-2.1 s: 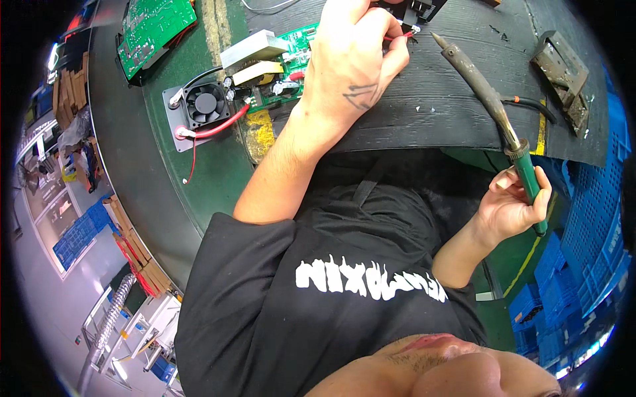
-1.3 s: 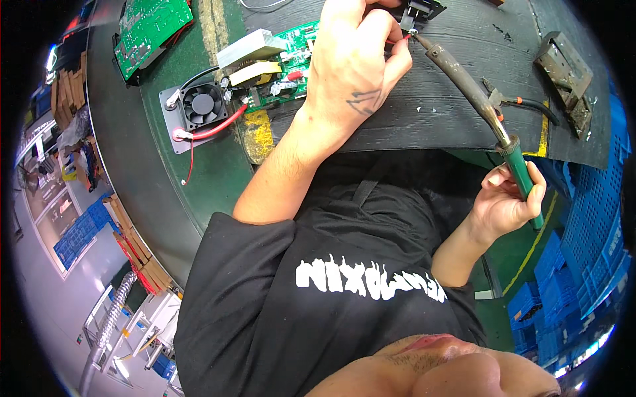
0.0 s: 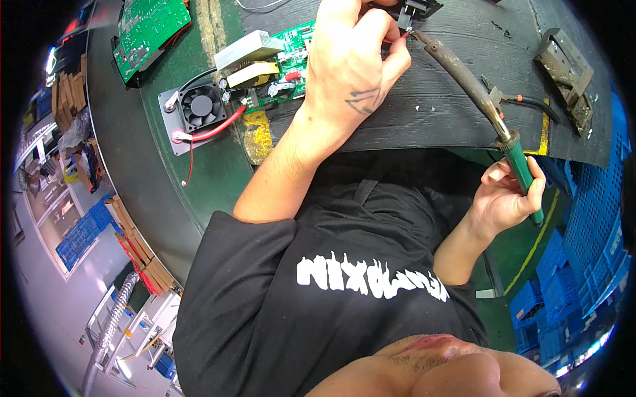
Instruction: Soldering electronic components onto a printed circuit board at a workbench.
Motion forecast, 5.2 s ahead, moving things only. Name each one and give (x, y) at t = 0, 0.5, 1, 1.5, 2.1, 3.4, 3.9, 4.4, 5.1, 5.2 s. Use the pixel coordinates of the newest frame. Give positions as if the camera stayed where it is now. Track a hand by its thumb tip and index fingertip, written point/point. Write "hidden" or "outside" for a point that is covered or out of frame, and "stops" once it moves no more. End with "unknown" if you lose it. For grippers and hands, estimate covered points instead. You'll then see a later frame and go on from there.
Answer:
green-handled soldering iron: (493, 116) (491, 117) (503, 121) (509, 129) (516, 143) (527, 153) (528, 141) (517, 117) (533, 139) (533, 137)
green circuit board with fan and gray end plate: (260, 74) (260, 74) (260, 74) (260, 74) (240, 90) (182, 219) (137, 195) (160, 220) (168, 347) (168, 347)
black socket panel: (415, 8) (415, 7) (414, 6) (414, 7) outside (337, 63) (126, 147) (133, 197) hidden hidden
green circuit board with fan and black end plate: (149, 34) (149, 34) (149, 34) (149, 34) (149, 34) (149, 34) (149, 34) (149, 34) (156, 46) (152, 59)
left hand: (395, 32)/(393, 22) (398, 37)/(393, 26) (399, 31)/(396, 21) (395, 34)/(394, 23) (373, 51)/(354, 5) (233, 108)/(177, 77) (149, 190)/(130, 200) (154, 194)/(136, 200) (146, 78)/(135, 40) (145, 95)/(133, 53)
right hand: (541, 184)/(528, 156) (540, 188)/(527, 158) (547, 199)/(537, 168) (546, 207)/(538, 178) (545, 221)/(541, 193) (546, 231)/(543, 202) (553, 220)/(547, 189) (556, 203)/(548, 172) (559, 221)/(554, 191) (560, 220)/(555, 190)

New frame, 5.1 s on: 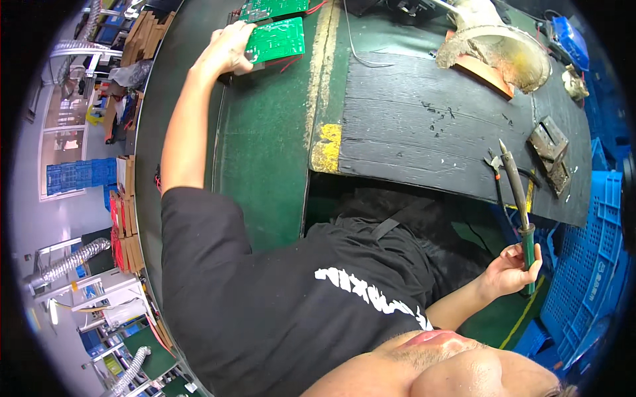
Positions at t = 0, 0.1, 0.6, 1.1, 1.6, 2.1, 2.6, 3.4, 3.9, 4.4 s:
green-handled soldering iron: (521, 201) (521, 200) (516, 200) (519, 207) (515, 197) (521, 212) stops
green circuit board with fan and black end plate: (270, 43) (269, 49) (291, 121) (302, 122) (300, 114) stops
black socket panel: hidden hidden hidden hidden hidden hidden hidden (416, 81) (387, 116) (431, 85)
left hand: (246, 62)/(255, 26) (244, 73)/(253, 34) (271, 104)/(293, 72) (273, 117)/(273, 100) (281, 127)/(280, 109) (289, 98)/(297, 85) outside (390, 43)/(393, 43) (387, 94)/(388, 78) (411, 68)/(412, 63)
right hand: (540, 263)/(536, 240) (541, 262)/(537, 240) (537, 261)/(533, 239) (536, 267)/(531, 246) (537, 259)/(532, 239) (534, 274)/(532, 252) stops

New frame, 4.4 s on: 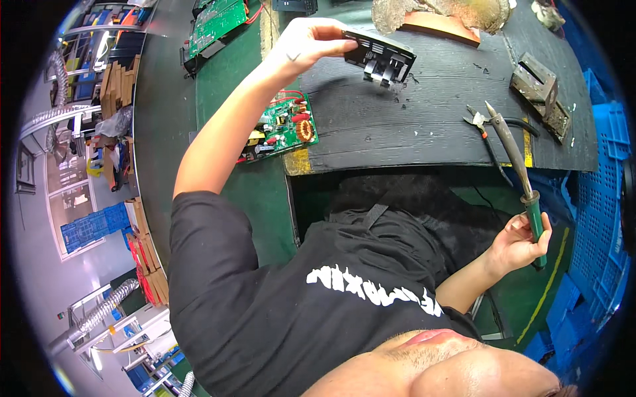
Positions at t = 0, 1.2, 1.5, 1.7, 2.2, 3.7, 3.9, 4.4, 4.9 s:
green-handled soldering iron: (520, 169) (503, 159) (485, 145) (476, 140) (463, 131) (477, 130) (475, 127) (473, 128) (470, 127)
silver solder wire: (272, 25) (356, 69) (365, 78) (370, 73) (361, 68) stops
left hand: (352, 46)/(355, 40) (345, 84)/(347, 75) (364, 93)/(361, 87) (369, 90)/(365, 88) (372, 71)/(368, 70) (366, 83)/(366, 75) (368, 73)/(367, 65) (363, 79)/(363, 71) (364, 80)/(363, 72)
right hand: (549, 235)/(543, 211) (546, 219)/(535, 196) (538, 201)/(522, 176) (531, 191)/(513, 168) (523, 174)/(503, 154) (532, 178)/(513, 155) (531, 174)/(513, 153) stops

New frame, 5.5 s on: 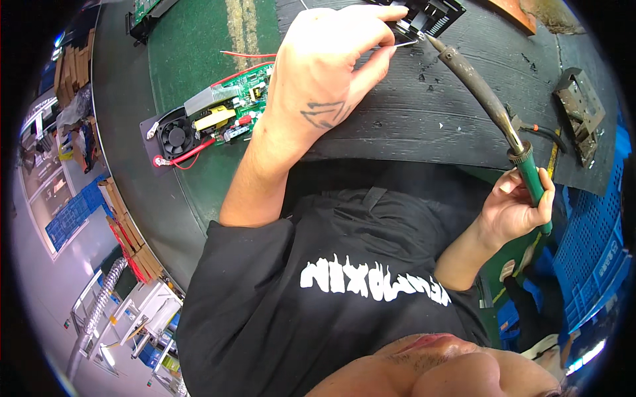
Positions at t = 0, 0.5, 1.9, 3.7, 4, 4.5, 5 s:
green-handled soldering iron: (504, 121) (504, 121) (518, 142) (485, 110) stops
black socket panel: (427, 14) (406, 1) (406, 1) (406, 1) (406, 1) (406, 1) (396, 10)
silver solder wire: (399, 46) (209, 9) outside stops
left hand: (396, 47)/(397, 37) (197, 20)/(191, 12) (264, 38)/(270, 38) (398, 52)/(393, 45) (400, 51)/(393, 45) (400, 52)/(393, 46) (395, 55)/(391, 48)
right hand: (552, 197)/(538, 165) (550, 196)/(538, 165) (551, 210)/(542, 183) (543, 182)/(527, 153) stops

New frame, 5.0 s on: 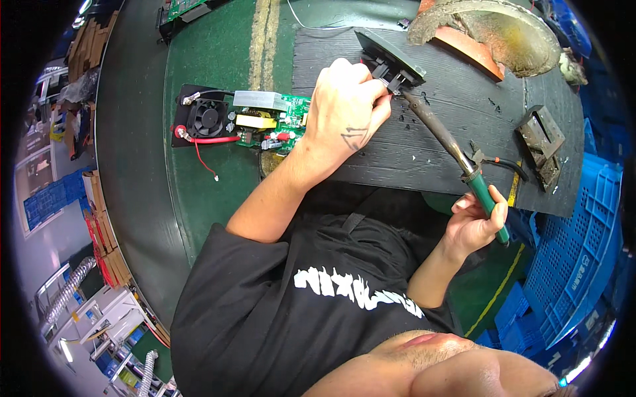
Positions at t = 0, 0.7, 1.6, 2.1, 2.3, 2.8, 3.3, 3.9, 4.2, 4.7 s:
green-handled soldering iron: (453, 150) (462, 154) (476, 177) (477, 183) (477, 181) (474, 180) (467, 167) (452, 151) stops
black socket panel: (392, 62) (404, 52) (392, 54) (393, 53) (394, 51) (388, 57) (401, 52) stops
right hand: (504, 207)/(490, 184) (509, 215)/(496, 191) (505, 230)/(495, 210) (502, 234)/(495, 216) (502, 232)/(495, 214) (502, 234)/(491, 215) (506, 228)/(495, 206) (501, 206)/(486, 184) stops

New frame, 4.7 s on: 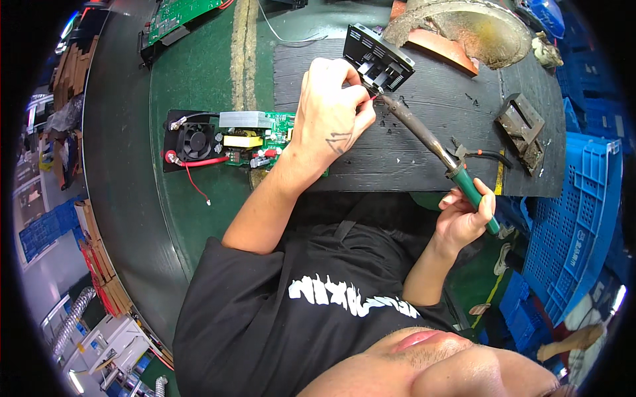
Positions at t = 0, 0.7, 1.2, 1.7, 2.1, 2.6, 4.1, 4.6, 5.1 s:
green-handled soldering iron: (437, 149) (436, 148) (437, 147) (437, 147) (441, 148) (444, 151) (458, 162) stops
left hand: (369, 105)/(362, 100) (368, 104)/(362, 100) (371, 107)/(362, 101) (370, 106)/(363, 100) (369, 104)/(362, 99) (367, 105)/(363, 96) (345, 107)/(342, 101) (349, 114)/(349, 99) (347, 129)/(360, 119)
right hand: (491, 198)/(475, 178) (491, 196)/(474, 176) (491, 195)/(475, 175) (493, 193)/(475, 173) (495, 200)/(479, 178) (497, 204)/(481, 183) (503, 214)/(489, 192) stops

